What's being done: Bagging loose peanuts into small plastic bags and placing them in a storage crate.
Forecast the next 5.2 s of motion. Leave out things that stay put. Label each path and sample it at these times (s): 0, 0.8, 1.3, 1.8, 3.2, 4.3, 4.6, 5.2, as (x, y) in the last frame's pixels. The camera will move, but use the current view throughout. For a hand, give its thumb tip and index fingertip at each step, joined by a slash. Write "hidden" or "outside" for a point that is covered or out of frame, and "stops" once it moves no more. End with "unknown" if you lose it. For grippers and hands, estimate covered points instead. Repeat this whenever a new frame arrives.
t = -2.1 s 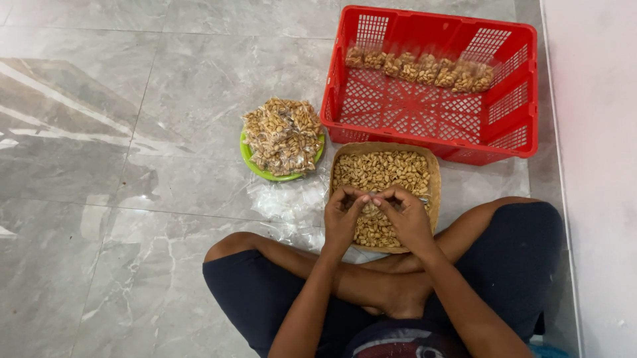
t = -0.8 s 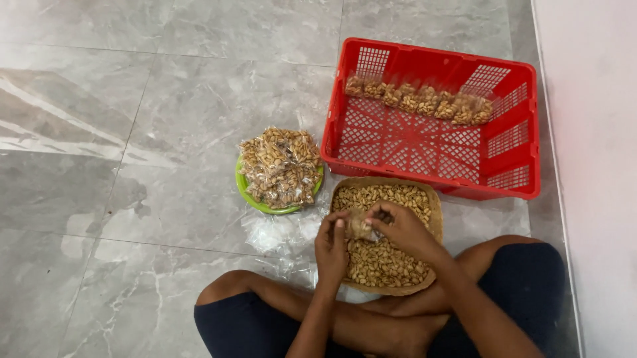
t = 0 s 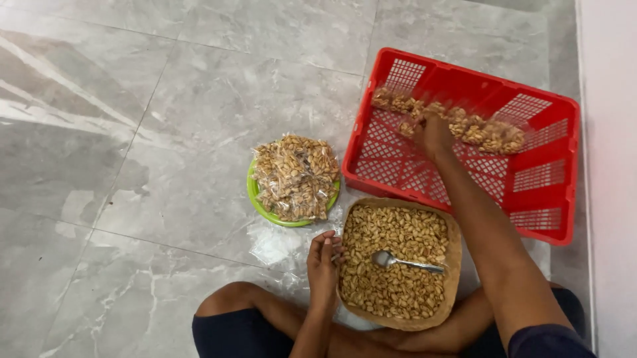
small clear bag of peanuts: (408, 127) (399, 108) (399, 105) (398, 116) stops
left hand: (328, 242)/(335, 234) (330, 242)/(335, 234) (331, 243)/(335, 233) (346, 249)/(339, 231) (306, 259)/(301, 244) (298, 234)/(299, 223) (298, 233)/(299, 222) (302, 234)/(305, 223)
right hand: (419, 127)/(418, 127) (406, 106)/(407, 103) (408, 102)/(406, 97) (396, 161)/(396, 160) (409, 281)/(400, 274) (385, 122)/(374, 115) (389, 114)/(381, 100) (393, 134)/(383, 109)

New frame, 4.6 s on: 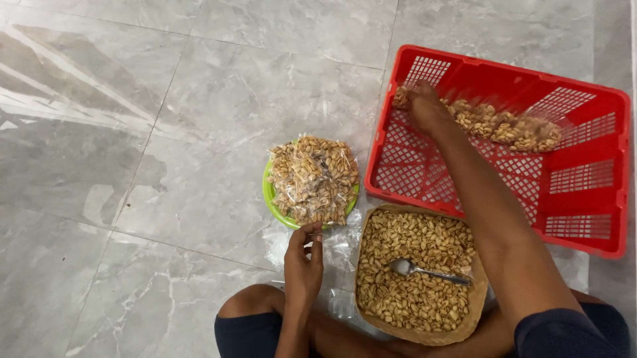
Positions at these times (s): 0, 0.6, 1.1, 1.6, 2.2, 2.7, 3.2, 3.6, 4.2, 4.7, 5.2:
small clear plastic bag: hidden hidden hidden hidden (394, 295) (404, 301) (404, 309) (409, 309) (404, 308) (412, 303) (403, 302)
left hand: (319, 238)/(319, 226) (323, 239)/(326, 227) (313, 255)/(320, 247) (332, 265)/(328, 242) (381, 305)/(378, 267) (404, 303)/(407, 299) (400, 305)/(395, 309) (404, 300)/(399, 303) (407, 316)/(418, 293) (412, 318)/(424, 288) (408, 313)/(418, 285)
right hand: (413, 107)/(405, 92) (419, 129)/(408, 102) (475, 248)/(463, 234) (491, 324)/(487, 296) (413, 305)/(414, 278) (413, 300)/(407, 292) (417, 318)/(414, 310) (416, 314)/(418, 309) (412, 325)/(408, 320) (418, 325)/(409, 310) (418, 323)/(405, 304)

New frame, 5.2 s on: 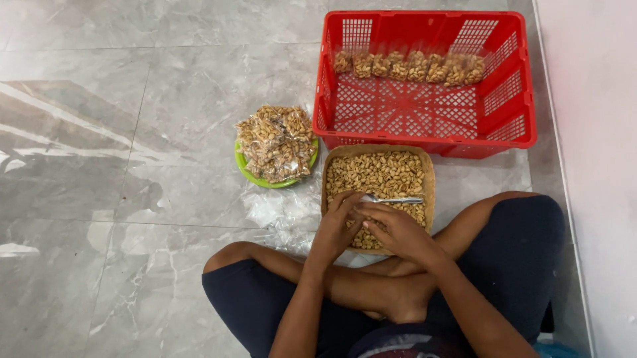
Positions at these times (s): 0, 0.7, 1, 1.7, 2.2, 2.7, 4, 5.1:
small clear plastic bag: (355, 210) (337, 195) (334, 191) (332, 194) (344, 198) (347, 198) (353, 201) (355, 202)
metal spoon: (390, 200) (382, 203) (389, 195) (381, 205) (381, 202) (391, 199) (369, 205) (374, 202)
left hand: (362, 220)/(365, 193) (352, 204)/(336, 177) (350, 201)/(333, 175) (349, 204)/(333, 180) (358, 209)/(345, 184) (360, 211)/(348, 184) (358, 211)/(351, 190) (352, 211)/(351, 193)
right hand: (367, 221)/(357, 212) (400, 208)/(397, 205) (408, 192)/(401, 189) (407, 196)/(391, 196) (412, 187)/(396, 187) (406, 191)/(399, 189) (404, 195)/(396, 189) (407, 190)/(398, 187)

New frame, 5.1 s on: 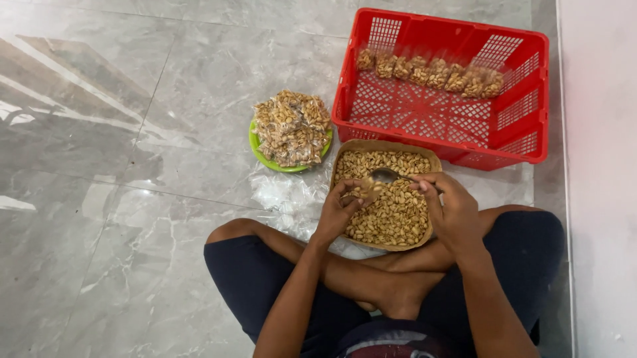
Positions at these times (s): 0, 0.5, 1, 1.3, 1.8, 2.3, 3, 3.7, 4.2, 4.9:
small clear plastic bag: (365, 192) (364, 189) (363, 190) (364, 187) (363, 188) (347, 183) (355, 181) (363, 188) (358, 191) (354, 198)
metal spoon: (402, 178) (395, 178) (386, 182) (393, 173) (386, 178) (383, 200) (418, 178) (380, 175) (374, 181) (400, 195)
left hand: (361, 200)/(362, 183) (360, 192)/(362, 178) (359, 189)/(358, 174) (357, 186)/(357, 175) (358, 189)/(360, 174) (344, 188)/(342, 169) (352, 189)/(350, 176) (358, 192)/(355, 176) (355, 192)/(352, 177) (367, 203)/(362, 192)
right hand: (424, 180)/(414, 178) (402, 181)/(401, 178) (396, 182)/(394, 181) (405, 177)/(402, 176) (399, 180)/(397, 176) (397, 194)/(393, 198) (450, 172)/(435, 177) (388, 186)/(386, 180) (384, 192)/(382, 184) (421, 187)/(435, 171)

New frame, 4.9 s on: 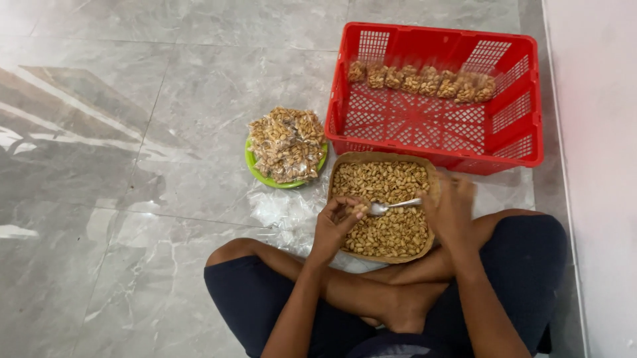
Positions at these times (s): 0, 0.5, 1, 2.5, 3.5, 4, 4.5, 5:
small clear plastic bag: (351, 209) (366, 212) (364, 211) (392, 131) (366, 77) stops
left hand: (365, 213)/(359, 203) (364, 211)/(363, 209) (360, 205)/(360, 205) (318, 192)/(324, 187) stops
right hand: (418, 195)/(432, 178) (371, 208)/(370, 205) (366, 207)/(369, 207) (402, 136)/(405, 131) (377, 82)/(371, 80) (371, 73)/(374, 70) (378, 77)/(373, 70) (373, 75)/(372, 75)

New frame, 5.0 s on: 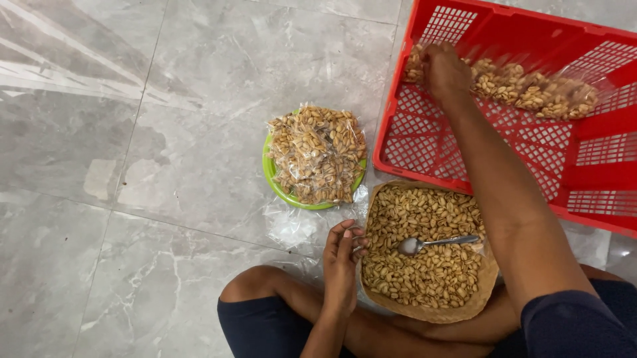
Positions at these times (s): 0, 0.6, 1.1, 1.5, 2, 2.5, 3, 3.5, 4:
empty clear plastic bag: hidden hidden hidden hidden (315, 251) (394, 264) (400, 269) (412, 286) (414, 279)
left hand: (349, 235)/(354, 223) (358, 237)/(362, 227) (316, 235)/(310, 214) (299, 236)/(292, 221) (316, 245)/(318, 237) (380, 262)/(377, 257) (399, 274)/(396, 270) (408, 280)/(401, 284) (407, 276)/(401, 279)
right hand: (427, 64)/(425, 62) (444, 107)/(433, 97) (498, 244)/(491, 238) (486, 269)/(479, 262) (444, 292)/(433, 283) (419, 280)/(417, 265) (409, 276)/(412, 258) (425, 293)/(428, 289) (424, 285)/(431, 285)

